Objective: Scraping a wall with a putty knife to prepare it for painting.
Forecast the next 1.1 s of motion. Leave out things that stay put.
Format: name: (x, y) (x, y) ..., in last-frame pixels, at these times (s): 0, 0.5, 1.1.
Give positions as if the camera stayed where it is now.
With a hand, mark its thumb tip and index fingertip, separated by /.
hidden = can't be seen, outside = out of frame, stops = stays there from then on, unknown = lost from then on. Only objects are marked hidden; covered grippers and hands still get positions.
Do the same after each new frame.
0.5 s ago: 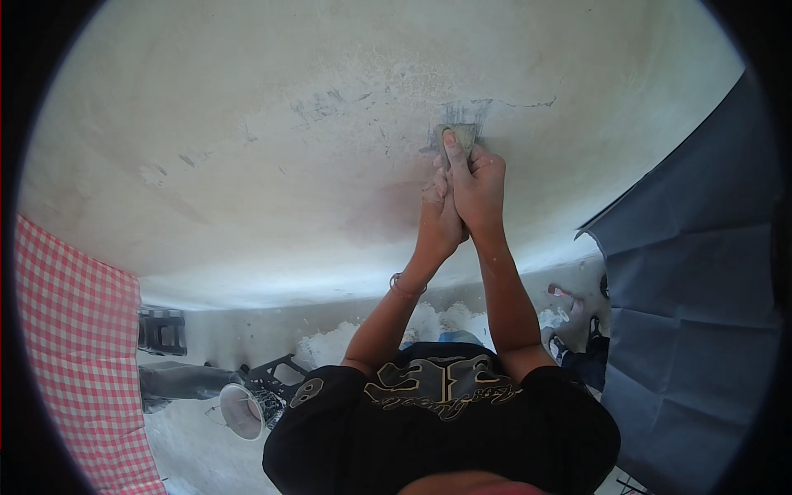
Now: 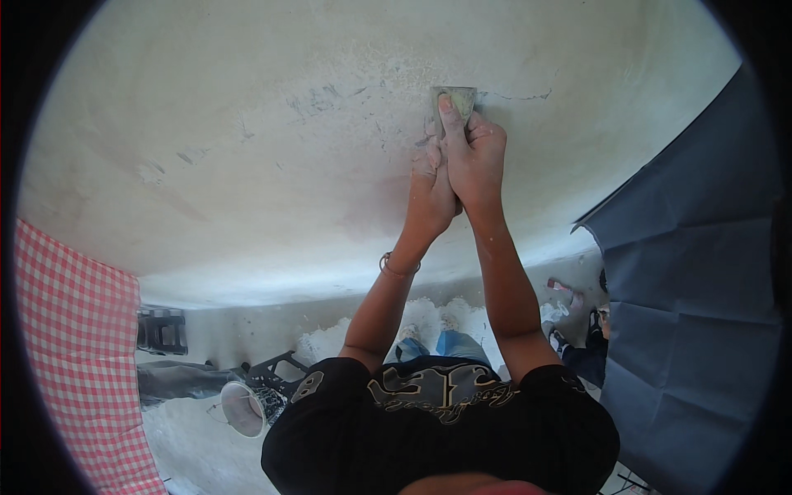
metal putty knife: (454, 106) (452, 135) (458, 118)
left hand: (444, 154)/(453, 148) (439, 161)/(457, 172) (451, 161)/(460, 163)
right hand: (444, 108)/(435, 142) (439, 125)/(434, 154) (447, 115)/(436, 145)

